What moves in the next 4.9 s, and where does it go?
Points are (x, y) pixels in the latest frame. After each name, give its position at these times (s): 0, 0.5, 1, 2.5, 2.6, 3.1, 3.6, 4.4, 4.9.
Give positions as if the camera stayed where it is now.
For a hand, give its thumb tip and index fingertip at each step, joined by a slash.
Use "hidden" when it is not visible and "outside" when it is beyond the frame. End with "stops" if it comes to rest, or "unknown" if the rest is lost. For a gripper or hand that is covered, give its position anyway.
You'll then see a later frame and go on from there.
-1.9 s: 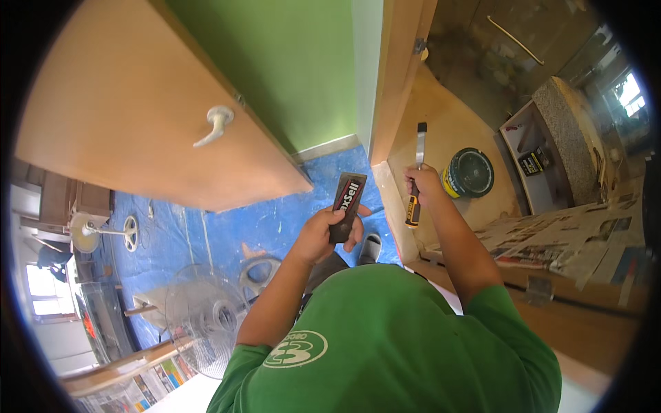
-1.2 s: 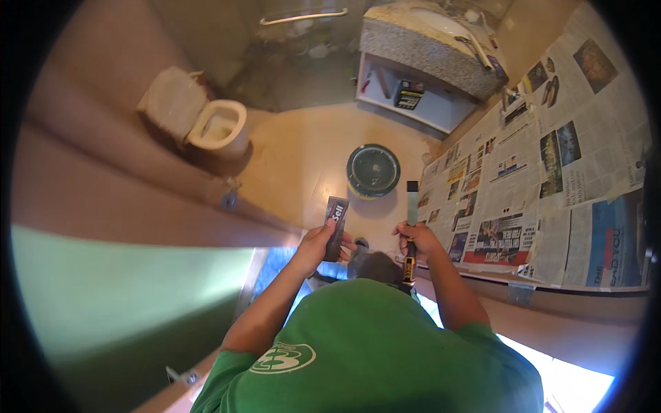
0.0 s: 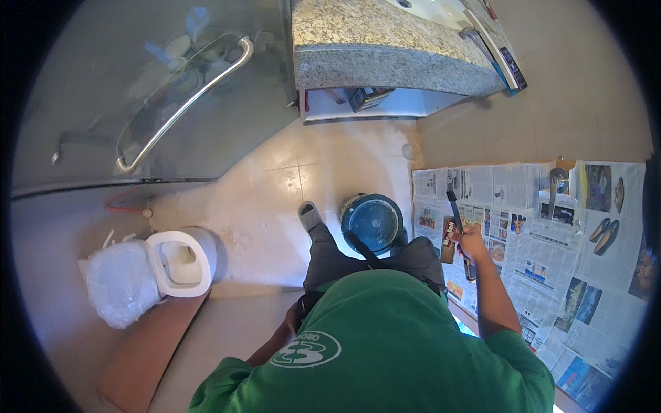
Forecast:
chisel with black and yellow handle: (462, 237) (457, 179) (397, 139) (376, 136) (378, 137) (388, 145) (395, 143) (382, 156) (392, 134)
flat dark MaxSell blade: (448, 240) (447, 186) hidden (368, 143) (368, 143) (376, 143) (358, 139) (365, 126) (369, 142)
small black chisel tip cap: (451, 196) (436, 147) hidden (351, 109) (362, 106) (393, 110) (398, 111) (362, 126) (412, 106)
left hand: (299, 298)/(311, 303) (303, 293)/(314, 298) (323, 276)/(331, 280) (308, 240)/(313, 240) (309, 240)/(314, 240) (332, 152)/(330, 148) (360, 138)/(360, 137) (370, 128)/(369, 129) (379, 152)/(370, 146)
right hand: (450, 236)/(454, 240) (445, 182)/(449, 185) (402, 142)/(404, 142) (366, 138)/(368, 138) (367, 137)/(368, 138) (380, 137)/(380, 138) (392, 133)/(385, 140) (377, 150)/(373, 161) (396, 124)/(386, 126)

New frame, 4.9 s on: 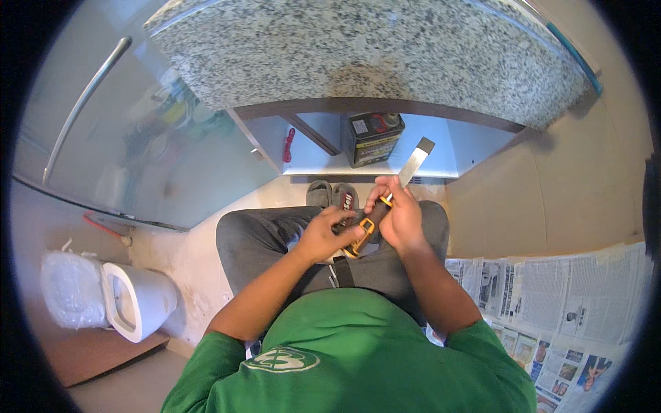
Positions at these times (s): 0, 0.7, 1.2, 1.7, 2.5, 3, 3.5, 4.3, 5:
chisel with black and yellow handle: (387, 198) (370, 206) (363, 208) (317, 190) (323, 194) (368, 202) (453, 216) (449, 209) (445, 211)
flat dark MaxSell blade: (346, 210) (345, 221) (336, 225) (315, 229) (310, 216) (325, 212) (314, 176) (322, 171) (317, 163)
small black chisel tip cap: (426, 145) (408, 165) (418, 154) (413, 152) hidden hidden hidden hidden hidden
left hand: (359, 229)/(350, 217) (347, 248)/(338, 238) (341, 248)/(332, 239) (317, 232)/(314, 230) (319, 234)/(312, 230) (336, 225)/(332, 214) (311, 176)/(305, 176) (318, 177)/(316, 178) (256, 118)/(258, 115)
right hand: (394, 178)/(377, 182) (403, 164)/(391, 169) (407, 152)/(399, 156) (410, 151)/(409, 156) (350, 186)/(351, 192) (361, 201)/(358, 204) (450, 213)/(443, 223) (446, 209)/(441, 220) (443, 209)/(440, 214)

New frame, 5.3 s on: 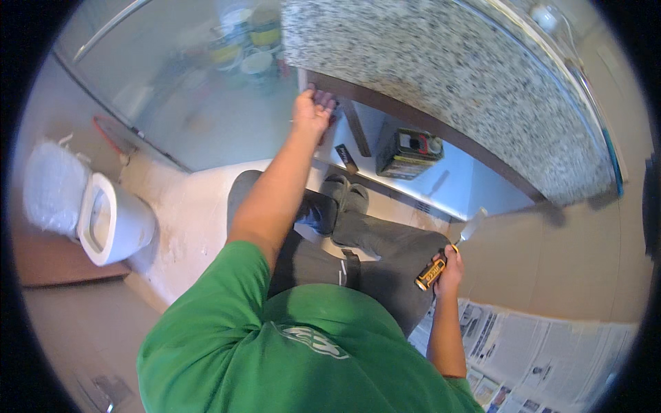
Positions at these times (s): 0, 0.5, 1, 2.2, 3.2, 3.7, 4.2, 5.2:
chisel with black and yellow handle: (454, 247) (449, 244) (449, 246) (381, 171) (380, 150) (380, 149) (377, 151) (369, 148)
left hand: (309, 86)/(312, 84) (302, 85)/(308, 85) (360, 148)/(363, 154) (361, 130)/(371, 136) (356, 100)/(360, 102) (357, 99)/(361, 99) (359, 107)/(364, 106) (348, 104)/(357, 104)
right hand: (450, 245)/(446, 249) (441, 244)/(437, 249) (441, 247)/(436, 249) (377, 194)/(387, 183) (384, 165)/(392, 179) (383, 164)/(390, 178) (381, 166)/(388, 180) (374, 165)/(379, 171)

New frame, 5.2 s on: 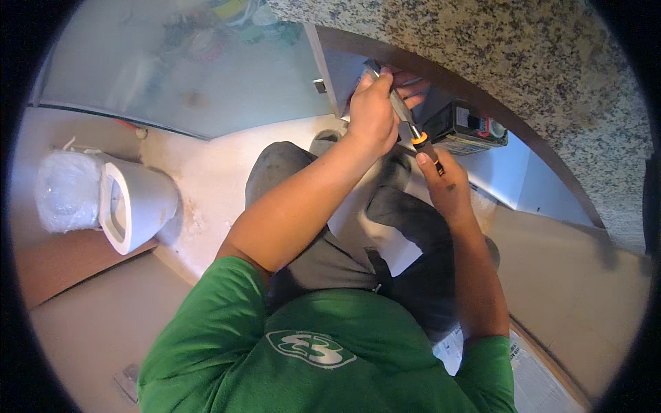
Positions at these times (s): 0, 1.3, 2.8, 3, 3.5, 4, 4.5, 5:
chisel with black and yellow handle: (415, 132) (418, 132) (484, 239) (495, 245) (489, 240) stops
left hand: (387, 68)/(399, 67) (399, 78)/(399, 66) (325, 32)/(346, 38) (327, 27)/(347, 35) (316, 30)/(313, 44) (323, 50)/(326, 62) (378, 76)/(330, 70) (414, 105)/(409, 107)
right hand: (421, 156)/(426, 160) (426, 154)/(426, 159) (477, 259)/(475, 262) (488, 263)/(486, 263) (484, 262)/(484, 260) stops

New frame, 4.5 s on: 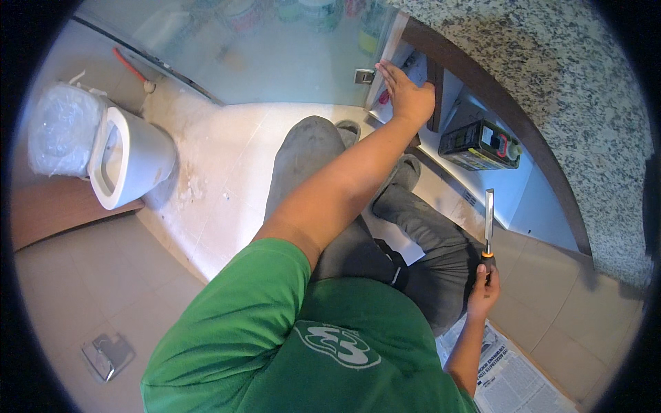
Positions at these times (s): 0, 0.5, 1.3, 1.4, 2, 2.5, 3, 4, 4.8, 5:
chisel with black and yellow handle: (487, 249) (488, 248) (487, 246) (487, 246) (485, 246) (484, 244) (482, 242) (488, 251) (402, 162) (387, 146)
left hand: (426, 81)/(380, 64) (449, 115)/(441, 116) (449, 72)/(416, 33) (446, 70)/(413, 31) (445, 70)/(406, 25) (443, 68)/(408, 32) (498, 141)/(490, 92) (508, 162)/(534, 174) (416, 187)/(416, 185) (407, 163)/(407, 161)
right hand: (482, 267)/(482, 268) (482, 265)/(482, 268) (482, 264)/(481, 267) (481, 264)/(481, 267) (479, 264)/(481, 265) (479, 263)/(482, 263) (476, 261)/(482, 261) (481, 270)/(484, 270) (526, 220)/(546, 221) (570, 236)/(581, 239)

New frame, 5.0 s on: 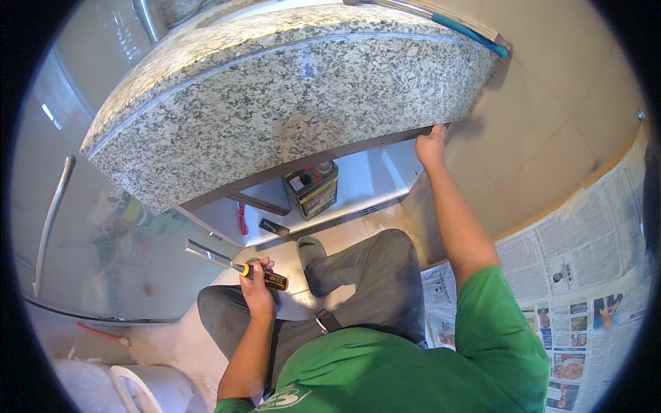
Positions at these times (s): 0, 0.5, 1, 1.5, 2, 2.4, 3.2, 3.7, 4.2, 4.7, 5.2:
chisel with black and yellow handle: (240, 268) (248, 263) (246, 259) (238, 260) (238, 266) (237, 264) (263, 256) (284, 253) (276, 228) (268, 217) (267, 216)
left hand: (258, 265)/(260, 263) (261, 261)/(265, 261) (253, 258)/(259, 258) (251, 257)/(257, 257) (249, 262)/(253, 262) (249, 261)/(253, 261) (256, 257)/(252, 244) (219, 233)/(230, 229) (230, 208)/(242, 205) (221, 201)/(234, 197) (226, 201)/(236, 198)
right hand: (426, 137)/(437, 124) (439, 124)/(443, 117) (403, 136)/(415, 126) (314, 165)/(337, 152) (289, 173)/(326, 150) (284, 206)/(287, 203) (294, 285)/(290, 268) (305, 282)/(305, 266) (294, 245)/(296, 234) (280, 226)/(293, 226) (279, 225)/(291, 225)

